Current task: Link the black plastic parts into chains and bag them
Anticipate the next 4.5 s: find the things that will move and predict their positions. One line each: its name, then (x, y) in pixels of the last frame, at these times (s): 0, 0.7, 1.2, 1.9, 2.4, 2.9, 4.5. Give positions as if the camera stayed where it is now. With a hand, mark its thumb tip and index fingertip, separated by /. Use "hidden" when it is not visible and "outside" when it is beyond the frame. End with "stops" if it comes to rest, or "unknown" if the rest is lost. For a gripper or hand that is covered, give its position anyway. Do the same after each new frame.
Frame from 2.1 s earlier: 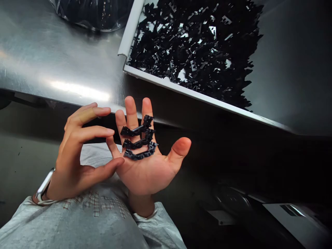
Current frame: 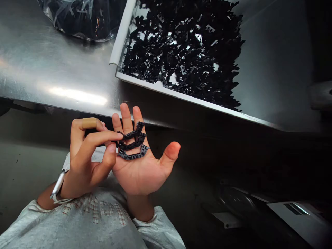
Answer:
bunch of black plastic parts: (132, 143) (137, 161) (150, 180) (138, 146) (137, 145) (137, 144) (129, 145)
left hand: (110, 144)/(122, 135) (114, 169)/(117, 140) (114, 182)/(120, 162) (120, 158)/(132, 135) (127, 158)/(133, 134) (133, 163)/(136, 136) (121, 137)/(133, 112)
right hand: (177, 135)/(137, 107) (192, 148)/(141, 113) (216, 169)/(149, 121) (180, 136)/(145, 107) (176, 136)/(140, 108) (174, 137)/(136, 105) unknown

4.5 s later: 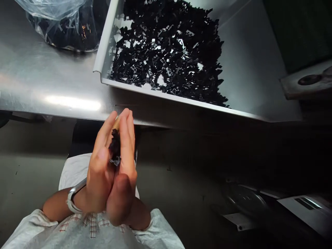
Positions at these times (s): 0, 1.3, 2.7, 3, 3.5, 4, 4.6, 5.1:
bunch of black plastic parts: (115, 145) (105, 143) (105, 146) (104, 145) (105, 143) (99, 142) outside hidden
left hand: (107, 138)/(118, 114) (89, 119)/(119, 108) (91, 122)/(114, 108) (89, 121)/(112, 107) (87, 121)/(106, 104) (88, 123)/(95, 111) unknown

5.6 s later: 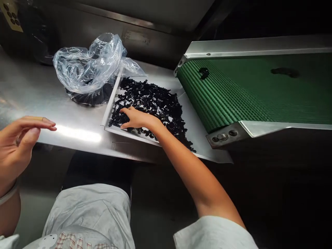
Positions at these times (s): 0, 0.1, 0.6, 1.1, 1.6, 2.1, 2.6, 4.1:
bunch of black plastic parts: hidden hidden (136, 116) (104, 143) (113, 153) (114, 161) (106, 166) (101, 166)
left hand: (40, 123)/(41, 122) (42, 132)/(49, 133) (55, 155)/(61, 156) (105, 148)/(113, 134) (111, 155)/(120, 143) (103, 157)/(113, 156) (91, 164)/(101, 177) (87, 162)/(90, 175)
right hand: (123, 127)/(121, 114) (126, 128)/(120, 121) (133, 119)/(134, 121) (103, 148)/(103, 145) (112, 156)/(110, 151) (116, 165)/(116, 160) (111, 169)/(111, 172) (110, 173)/(111, 179)

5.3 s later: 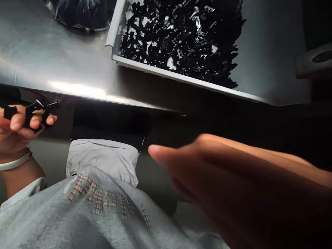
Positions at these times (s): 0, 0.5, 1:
bunch of black plastic parts: (31, 114) (53, 136) (64, 146)

